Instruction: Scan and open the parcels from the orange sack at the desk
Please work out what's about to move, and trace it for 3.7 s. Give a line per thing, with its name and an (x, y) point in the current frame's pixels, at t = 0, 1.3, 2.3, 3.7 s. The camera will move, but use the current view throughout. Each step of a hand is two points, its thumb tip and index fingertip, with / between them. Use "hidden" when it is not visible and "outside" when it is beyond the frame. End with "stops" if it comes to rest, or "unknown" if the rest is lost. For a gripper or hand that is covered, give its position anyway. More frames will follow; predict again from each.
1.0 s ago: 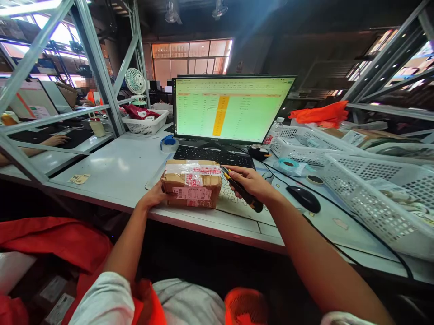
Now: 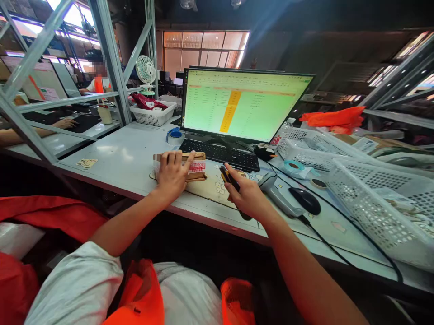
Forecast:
cardboard parcel with red-and-white tape: (182, 167) (193, 172) (197, 183) (194, 180)
black and yellow utility knife: (235, 190) hidden (246, 199) (246, 199)
left hand: (181, 177)/(192, 151) (186, 187)/(175, 152) (192, 179)/(192, 170) (201, 196)/(195, 183)
right hand: (226, 183)/(224, 164) (217, 175)/(195, 161) (220, 162)/(215, 156) (196, 152)/(209, 162)

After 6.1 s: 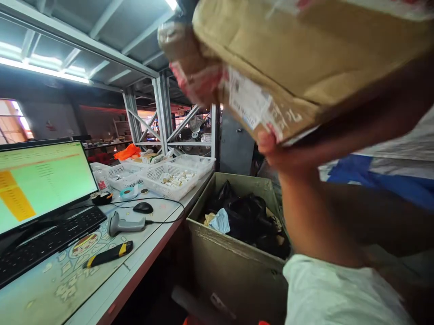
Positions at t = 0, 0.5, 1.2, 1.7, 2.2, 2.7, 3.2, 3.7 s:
grey handheld barcode scanner: (124, 224) (124, 224) (114, 227) (118, 221) (26, 241) (106, 219) (113, 211) (113, 211)
pink and white beauty product box: hidden hidden outside (21, 319) outside (44, 313) outside outside

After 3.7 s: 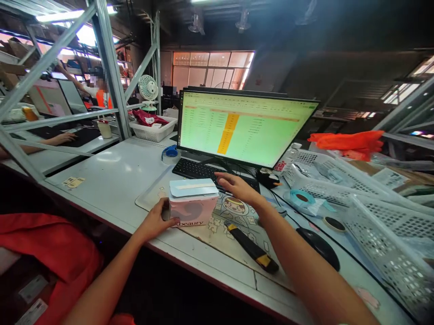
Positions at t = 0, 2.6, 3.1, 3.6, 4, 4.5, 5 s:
grey handheld barcode scanner: (281, 212) hidden hidden hidden (272, 224) (231, 275) (269, 228)
brown cardboard parcel with clear tape: hidden hidden outside (161, 187) (188, 190) (187, 193) (168, 192)
right hand: (217, 184)/(215, 176) (154, 292)/(160, 294) unknown

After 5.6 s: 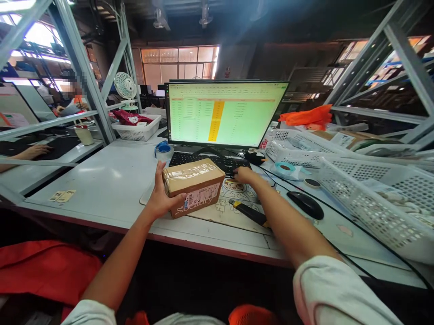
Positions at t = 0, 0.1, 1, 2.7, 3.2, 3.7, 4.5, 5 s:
black and yellow utility knife: (250, 212) (250, 212) (244, 214) (248, 194) (260, 221) (197, 172) (277, 216) (253, 234)
brown cardboard parcel with clear tape: (194, 187) (193, 186) (169, 196) (189, 193) (192, 197) (195, 205) (194, 212) (196, 209)
left hand: (186, 194)/(165, 163) (185, 200)/(160, 168) (171, 210)/(174, 179) (177, 215)/(159, 183) (177, 220)/(160, 184) (176, 224)/(168, 186) (176, 216)/(156, 178) (206, 204)/(194, 197)
right hand: (233, 175)/(234, 169) (230, 175)/(233, 172) (237, 208)/(230, 198) (216, 171)/(223, 180) (232, 190)/(236, 201) (162, 183)/(173, 180) (253, 203)/(261, 205) (228, 179)/(223, 179)

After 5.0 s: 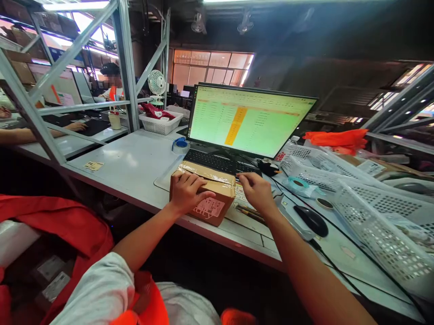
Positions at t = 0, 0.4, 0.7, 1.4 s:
left hand: (215, 190)/(205, 184) (211, 193)/(202, 186) (211, 192)/(202, 186) (201, 184)/(203, 175)
right hand: (239, 177)/(234, 177) (204, 175)/(207, 174) (209, 168)/(210, 169) unknown

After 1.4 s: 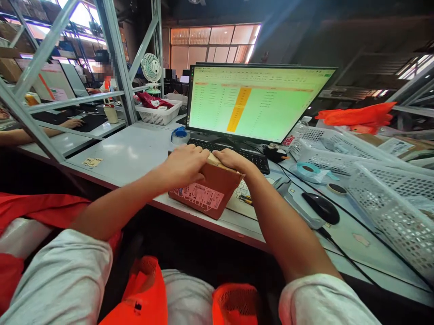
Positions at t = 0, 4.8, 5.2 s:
grey handheld barcode scanner: (298, 202) hidden (281, 197)
left hand: (199, 176)/(201, 167) (183, 180)/(167, 161) (192, 187)/(180, 167)

